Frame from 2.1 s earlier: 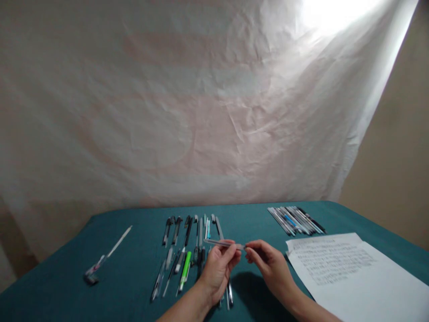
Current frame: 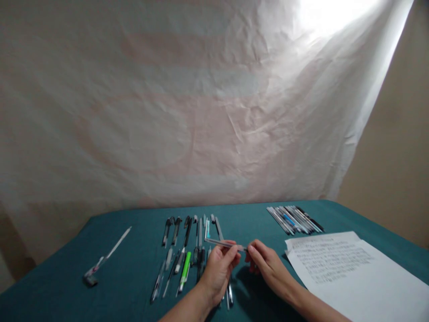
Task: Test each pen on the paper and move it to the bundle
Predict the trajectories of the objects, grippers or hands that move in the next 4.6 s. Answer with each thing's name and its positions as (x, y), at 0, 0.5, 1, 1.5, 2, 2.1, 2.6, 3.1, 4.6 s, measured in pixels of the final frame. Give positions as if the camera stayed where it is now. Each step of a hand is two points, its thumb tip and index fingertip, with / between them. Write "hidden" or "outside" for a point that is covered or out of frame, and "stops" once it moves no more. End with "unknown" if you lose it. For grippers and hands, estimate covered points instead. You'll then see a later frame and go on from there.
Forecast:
translucent gray pen with dark end: (235, 247) (235, 247) (236, 247) (239, 244) (261, 260) (270, 247) (369, 251) (383, 262) (383, 266)
left hand: (236, 248)/(233, 244) (237, 248)/(234, 244) (238, 249)/(235, 244) (241, 247)/(237, 241) (268, 266)/(274, 278) (274, 269)/(283, 284) outside/(327, 300) outside/(333, 304) unknown
right hand: (250, 248)/(249, 261) (249, 251)/(249, 259) (249, 250)/(250, 263) (253, 242)/(251, 259) (258, 251)/(247, 241) (265, 242)/(256, 233) (343, 249)/(340, 252) (356, 261)/(361, 269) (358, 265)/(363, 272)

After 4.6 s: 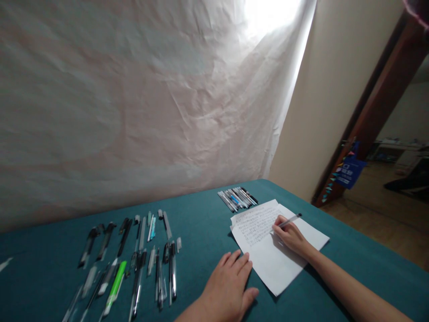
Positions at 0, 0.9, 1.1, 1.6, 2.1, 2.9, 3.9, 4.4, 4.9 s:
translucent gray pen with dark end: (287, 223) (288, 220) (263, 241) (205, 241) (207, 245) (209, 244) (203, 245) (201, 252) (203, 249)
translucent pen cap: (179, 244) (179, 244) (179, 244) (179, 244) (179, 244) (179, 244) (182, 228) (184, 219) (189, 222)
right hand: (274, 227)/(277, 231) (272, 222)/(272, 227) (246, 229)/(242, 230) (196, 232)/(195, 233) (200, 234)/(194, 234) (201, 235)/(198, 236) (199, 242)/(196, 235) (201, 252)/(193, 245) (202, 245)/(195, 242)

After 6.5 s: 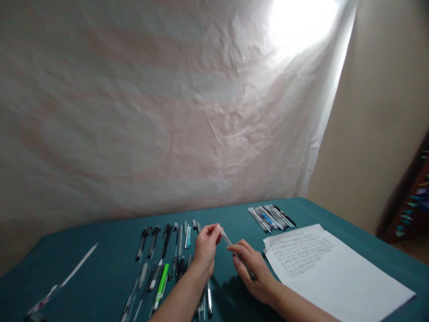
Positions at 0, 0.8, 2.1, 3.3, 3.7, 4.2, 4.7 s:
translucent gray pen with dark end: (238, 256) (250, 222) stops
translucent pen cap: (223, 233) (242, 214) stops
clear pen with black grip: (209, 294) (209, 294) (198, 281) (217, 264) (208, 270) stops
left hand: (220, 226)/(218, 227) (212, 225)/(208, 220) (196, 262)/(203, 260) (209, 263)/(215, 262) (213, 259)/(214, 259) (175, 233)/(177, 235) (178, 234)/(180, 236)
right hand: (237, 259)/(227, 252) (259, 224)/(260, 227) (209, 293)/(202, 292) (229, 272)/(223, 267) (221, 278)/(216, 276) stops

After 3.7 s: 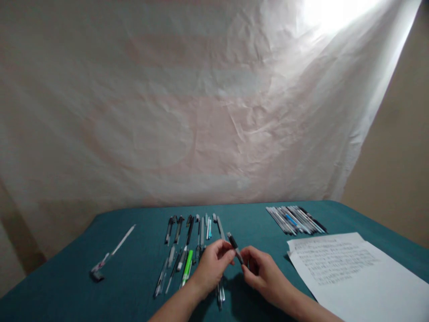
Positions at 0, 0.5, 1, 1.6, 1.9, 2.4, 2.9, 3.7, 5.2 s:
left hand: (236, 251)/(238, 251) (200, 222)/(201, 224) (204, 224)/(205, 225) (226, 238)/(227, 241) (221, 251)/(223, 254) (225, 260)/(223, 261) (227, 258)/(223, 260) (230, 260)/(228, 263) (218, 233)/(218, 229)

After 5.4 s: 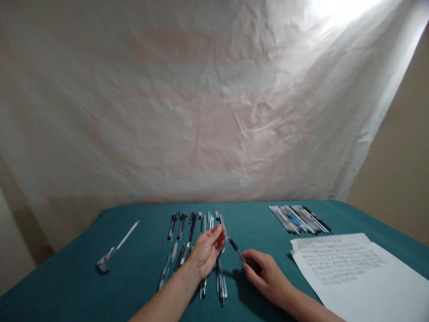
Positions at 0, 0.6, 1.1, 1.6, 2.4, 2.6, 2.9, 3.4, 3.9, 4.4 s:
clear pen with black grip: (243, 258) (242, 258) (243, 256) (247, 253) (246, 252) (246, 253) (247, 254) (260, 238) (345, 228) (390, 264)
left hand: (221, 229)/(221, 226) (227, 234)/(227, 233) (230, 239)/(231, 236) (232, 239)/(232, 235) (232, 239)/(232, 235) (232, 239)/(232, 235) (231, 239)/(231, 235) (246, 249)/(247, 242) outside/(319, 313) outside/(340, 306)
right hand: (246, 267)/(242, 267) (246, 267)/(242, 267) (244, 263)/(246, 264) (246, 258)/(246, 255) (247, 256)/(246, 260) (247, 256)/(250, 261) (247, 257)/(248, 258) (259, 240)/(252, 229) (337, 229)/(325, 227) (364, 255)/(356, 254)

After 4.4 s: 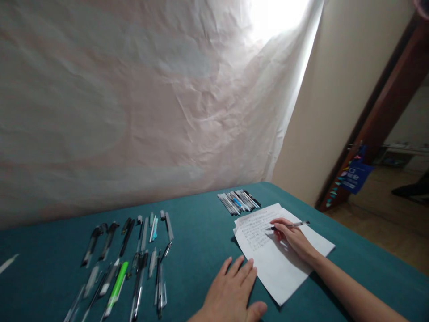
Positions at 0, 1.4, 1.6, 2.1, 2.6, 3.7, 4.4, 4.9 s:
clear pen with black grip: (289, 225) (293, 226) (294, 226) (301, 224) (286, 227) (212, 259) stops
clear pen cap with black clip: (168, 249) (168, 249) (168, 249) (168, 249) (168, 249) (181, 241) (184, 229) (191, 233)
right hand: (277, 224)/(273, 224) (280, 231)/(282, 235) (280, 231)/(283, 235) (284, 227)/(286, 233) (267, 229)/(265, 228) (203, 259)/(197, 255) (203, 268)/(192, 259) (204, 261)/(194, 255)

